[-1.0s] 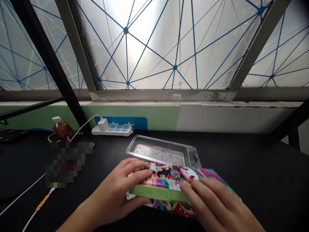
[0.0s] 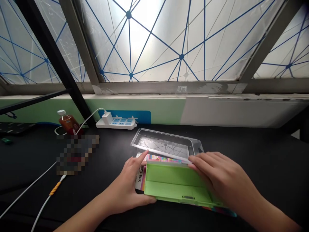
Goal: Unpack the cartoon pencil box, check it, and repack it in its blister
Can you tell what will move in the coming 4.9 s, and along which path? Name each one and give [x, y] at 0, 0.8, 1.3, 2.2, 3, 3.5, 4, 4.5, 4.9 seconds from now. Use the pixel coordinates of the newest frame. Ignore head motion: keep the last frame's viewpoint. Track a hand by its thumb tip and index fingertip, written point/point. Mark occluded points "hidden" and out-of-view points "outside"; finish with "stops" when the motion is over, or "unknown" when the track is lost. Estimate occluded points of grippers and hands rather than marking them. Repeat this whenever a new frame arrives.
green cartoon pencil box: [179, 183] [186, 189] [188, 183] [186, 171] [188, 173] [187, 173] [162, 136] [157, 141] [159, 142]
left hand: [151, 199]/[148, 153] [160, 217]/[164, 175] [169, 206]/[158, 165] [166, 196]/[159, 146] [155, 194]/[157, 147] [160, 191]/[158, 145] [129, 129]/[126, 126] [138, 137]/[133, 129] [137, 137]/[132, 129]
right hand: [192, 164]/[189, 164] [196, 179]/[189, 172] unknown

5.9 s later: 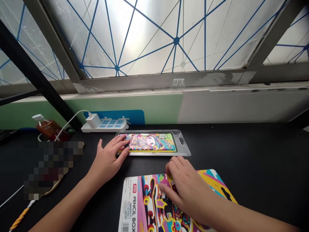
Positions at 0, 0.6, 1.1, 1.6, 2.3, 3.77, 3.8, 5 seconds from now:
green cartoon pencil box: [148, 142] [141, 154] [141, 159] [142, 158] [143, 160] hidden hidden hidden
clear plastic blister tray: [153, 143] [144, 154] [145, 160] [146, 159] [145, 161] hidden hidden hidden
printed cartoon backing card: [176, 203] [211, 168] [212, 163] [213, 160] [207, 160] [178, 165] [179, 164] [179, 171]
left hand: [128, 147]/[131, 140] [132, 153]/[133, 155] [137, 165]/[141, 151] [137, 163]/[141, 152] [145, 176]/[147, 153] [134, 149]/[134, 142] [135, 150]/[134, 143] [133, 146]/[130, 155]
right hand: [161, 180]/[168, 180] [187, 147]/[204, 152] [191, 145]/[209, 148] [191, 141]/[206, 146] [183, 138]/[195, 148] [155, 200]/[147, 167] [160, 192]/[152, 165] [193, 150]/[195, 151]

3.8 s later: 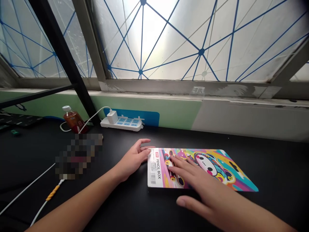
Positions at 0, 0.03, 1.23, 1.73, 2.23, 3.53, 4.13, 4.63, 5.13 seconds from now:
green cartoon pencil box: hidden hidden hidden hidden [188, 155] [183, 159] [184, 156] [187, 154] [190, 170]
clear plastic blister tray: hidden hidden hidden hidden [187, 155] [183, 160] [182, 157] [184, 155] [189, 171]
printed cartoon backing card: [198, 169] [198, 169] [196, 175] [192, 166] [188, 163] [183, 174] [182, 155] [186, 148] [186, 159]
left hand: [154, 148]/[151, 142] [154, 149]/[152, 142] [152, 145]/[148, 153] [150, 144]/[145, 153] [148, 152]/[141, 157] [151, 172]/[153, 138] [153, 149]/[145, 132] [153, 158]/[148, 147] [152, 167]/[157, 155]
right hand: [174, 198]/[164, 167] [179, 192]/[170, 166] [211, 157]/[212, 159] [224, 155]/[226, 154] [227, 169]/[234, 174] [206, 175]/[204, 148] [212, 164]/[215, 136] [214, 164]/[220, 152] [220, 181]/[209, 159]

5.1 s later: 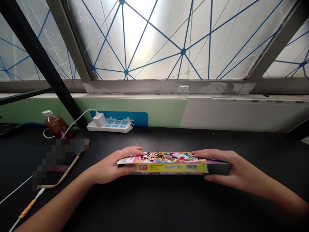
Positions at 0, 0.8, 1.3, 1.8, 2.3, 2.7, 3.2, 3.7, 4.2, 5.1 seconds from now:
green cartoon pencil box: [169, 168] [161, 164] [156, 161] [156, 161] [156, 161] [156, 161] [150, 156] [160, 152] [161, 150] [158, 147]
clear plastic blister tray: [173, 169] [165, 164] [160, 161] [160, 161] [160, 161] [160, 161] [154, 156] [166, 149] [169, 150] [165, 150]
printed cartoon backing card: [171, 157] [169, 162] [188, 160] [206, 160] [218, 160] [225, 161] [242, 158] [214, 172] [185, 186] [178, 219]
left hand: [137, 168]/[144, 155] [134, 188]/[142, 147] [136, 183]/[145, 152] [144, 186]/[148, 153] [146, 179]/[151, 157] [141, 175]/[148, 155] [134, 168]/[137, 150] [137, 151]/[141, 145] [140, 153]/[143, 143] [146, 184]/[150, 150]
right hand: [203, 176]/[193, 155] [194, 183]/[181, 160] [188, 186]/[178, 157] [191, 181]/[183, 156] [194, 169]/[181, 160] [212, 168]/[190, 162] [220, 160]/[194, 152] unknown

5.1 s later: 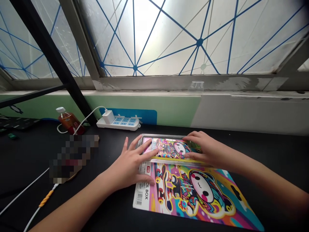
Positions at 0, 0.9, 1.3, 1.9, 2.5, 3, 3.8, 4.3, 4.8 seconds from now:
green cartoon pencil box: [171, 150] [176, 162] [194, 218] outside [206, 230] [193, 202] [188, 195] [183, 187] [189, 189]
left hand: [156, 186]/[159, 150] [144, 163]/[147, 139] [156, 230]/[169, 179] [154, 221]/[158, 164] [152, 181]/[153, 174] [161, 215]/[154, 172] [161, 217]/[155, 152] [158, 209]/[152, 154] [149, 226]/[148, 151]
right hand: [183, 153]/[181, 142] [209, 172]/[195, 161] outside/[209, 224] [237, 212]/[217, 188] outside/[231, 209] [221, 194]/[217, 184] [176, 188]/[183, 177] [192, 206]/[194, 201] [222, 205]/[218, 203]

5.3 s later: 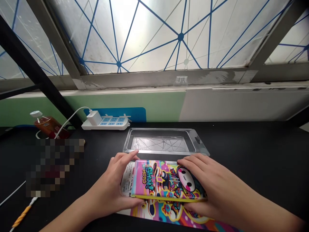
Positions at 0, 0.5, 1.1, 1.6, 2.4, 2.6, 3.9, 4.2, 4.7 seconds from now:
green cartoon pencil box: [173, 181] [154, 139] [159, 144] [160, 142] [146, 149] stops
clear plastic blister tray: [165, 142] [158, 146] [164, 144] [164, 143] [148, 151] stops
printed cartoon backing card: [176, 209] [176, 209] [176, 209] [170, 195] [221, 160] [225, 158] [225, 153] [219, 154] [207, 156]
left hand: [139, 197]/[138, 152] [123, 142]/[119, 132] [129, 139]/[125, 129] [158, 158]/[159, 142] [151, 151]/[155, 142] [152, 151]/[156, 143] [154, 154]/[155, 144] [159, 161]/[157, 144] [168, 166]/[161, 142]
right hand: [187, 199]/[179, 167] [166, 149]/[163, 130] [185, 155]/[177, 150] [173, 179]/[174, 172] [206, 145]/[223, 149] [208, 142]/[224, 147] [211, 133]/[225, 142] [204, 135]/[217, 144] [194, 137]/[208, 147]

